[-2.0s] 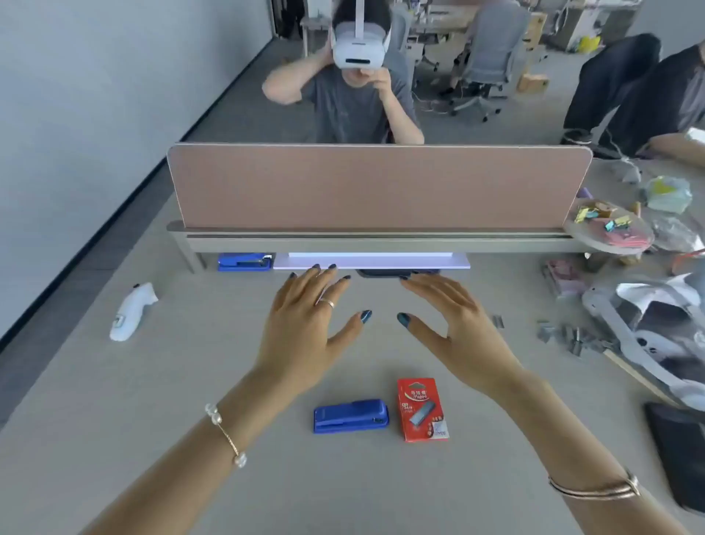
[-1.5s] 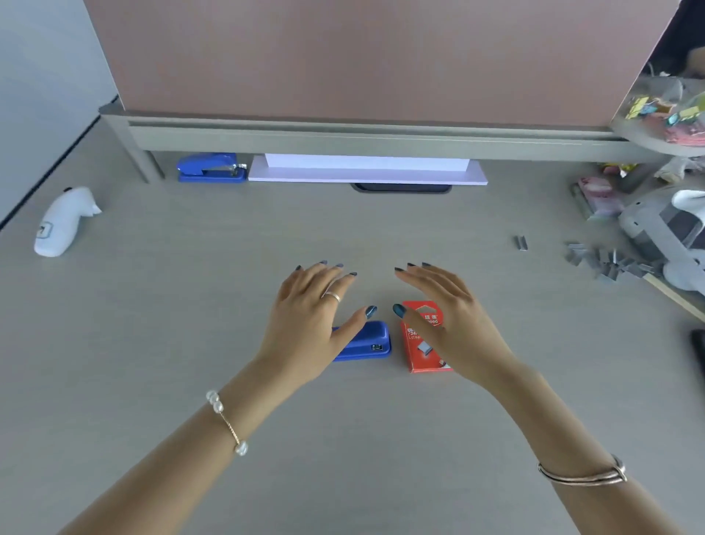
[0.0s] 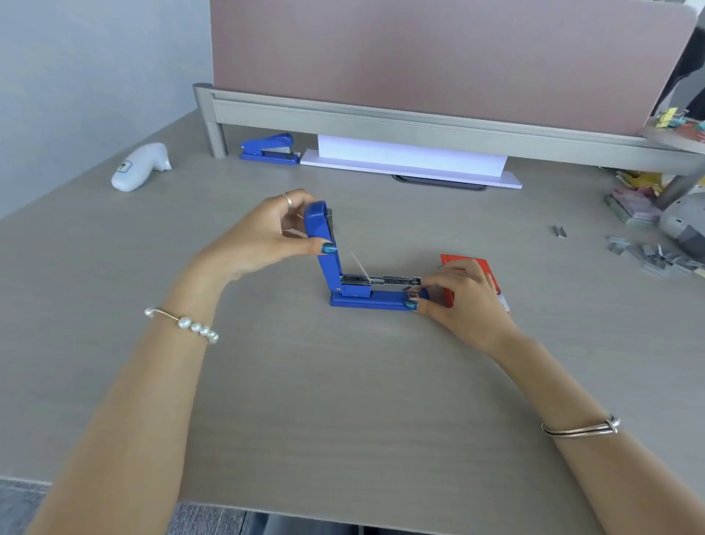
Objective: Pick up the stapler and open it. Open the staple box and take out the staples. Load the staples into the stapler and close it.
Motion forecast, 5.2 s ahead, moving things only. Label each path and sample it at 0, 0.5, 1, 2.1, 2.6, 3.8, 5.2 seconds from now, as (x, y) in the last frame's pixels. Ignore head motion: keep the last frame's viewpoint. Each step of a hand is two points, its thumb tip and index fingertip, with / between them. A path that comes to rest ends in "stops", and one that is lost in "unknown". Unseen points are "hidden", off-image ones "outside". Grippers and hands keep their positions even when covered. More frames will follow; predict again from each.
blue stapler: (366, 287) (359, 295) (408, 316) stops
red staple box: (474, 279) (474, 279) (474, 285) (476, 294) (474, 290) (481, 291) (481, 295)
left hand: (331, 246)/(328, 224) (297, 284)/(305, 254) (346, 281)/(353, 250) (457, 298)/(471, 278) (440, 276)/(473, 272) (468, 276)/(457, 280) (483, 279)/(489, 280)
right hand: (411, 298)/(414, 286) (416, 299)/(422, 293) (460, 321)/(464, 267) (484, 308)/(467, 281) (475, 313)/(463, 284) (476, 312)/(461, 287) (474, 313)/(465, 295)

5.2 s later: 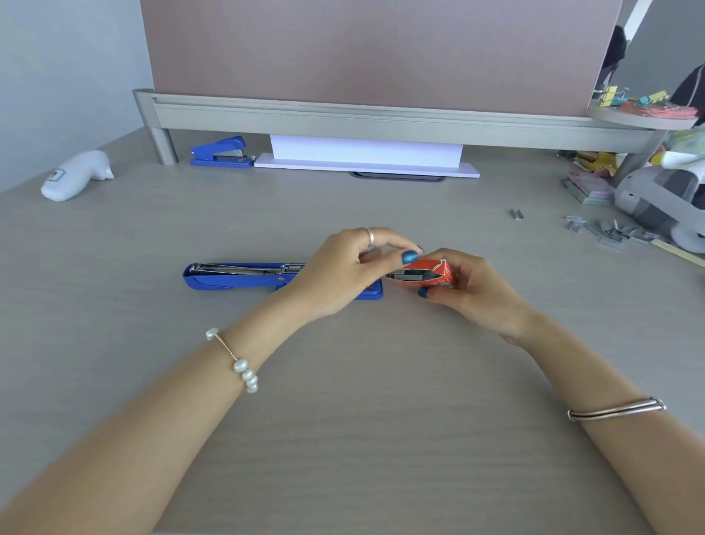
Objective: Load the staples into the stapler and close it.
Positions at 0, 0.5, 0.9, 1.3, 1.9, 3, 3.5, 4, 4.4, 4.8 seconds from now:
blue stapler: (284, 277) (284, 277) (284, 277) (284, 277) (284, 277) (284, 277) (284, 277) (289, 278) (289, 280) (325, 270)
strip of silver staples: hidden hidden hidden hidden (357, 249) (349, 267) (347, 269) (347, 269) (347, 269) hidden
left hand: (417, 251)/(426, 254) (408, 260)/(423, 248) (416, 265)/(423, 255) (411, 277)/(432, 247) (354, 250)/(374, 213) (352, 275)/(364, 252) (306, 279)/(316, 240) (231, 291)/(240, 248) (272, 240)/(256, 176) (342, 269)/(349, 235)
right hand: (422, 295)/(410, 276) (422, 294)/(413, 275) (424, 295)/(413, 274) (433, 286)/(420, 262) (415, 294)/(424, 255) (418, 297)/(419, 261) (376, 284)/(376, 251) (354, 282)/(354, 259) (363, 280)/(353, 261) (382, 274)/(357, 257)

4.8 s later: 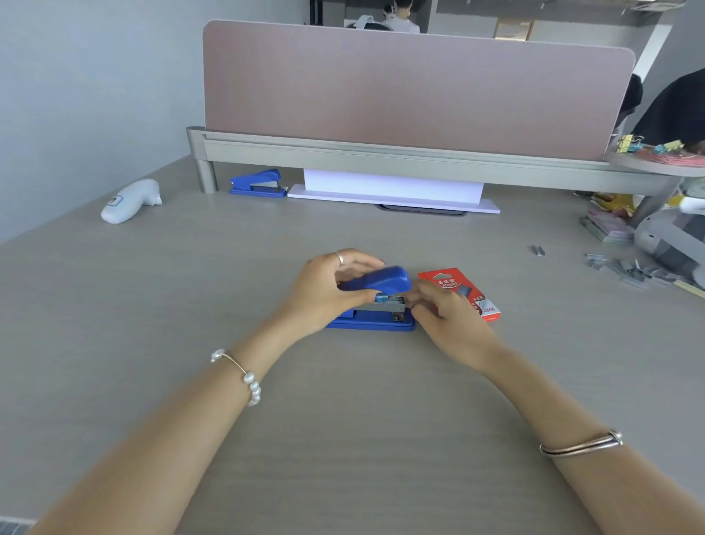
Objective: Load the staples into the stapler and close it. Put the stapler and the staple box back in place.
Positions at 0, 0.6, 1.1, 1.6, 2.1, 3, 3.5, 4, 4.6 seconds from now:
blue stapler: (372, 300) (376, 309) (376, 308) (371, 308) (365, 307) (382, 239) (383, 204) (375, 211) (378, 208)
red staple box: (460, 295) (460, 295) (460, 295) (447, 299) (449, 299) (452, 236) (437, 208) (428, 214) (428, 210)
left hand: (379, 298)/(387, 267) (380, 300)/(389, 284) (376, 304)/(389, 281) (366, 307)/(379, 285) (361, 308)/(374, 283) (376, 244)/(387, 223) (380, 207)/(388, 192) (373, 215)/(379, 201) (376, 202)/(378, 179)
right hand: (415, 304)/(391, 287) (418, 307)/(397, 289) (436, 299)/(424, 263) (429, 335)/(439, 300) (439, 333)/(436, 298) (444, 268)/(449, 238) (428, 225)/(436, 210) (424, 234)/(432, 214) (436, 213)/(447, 191)

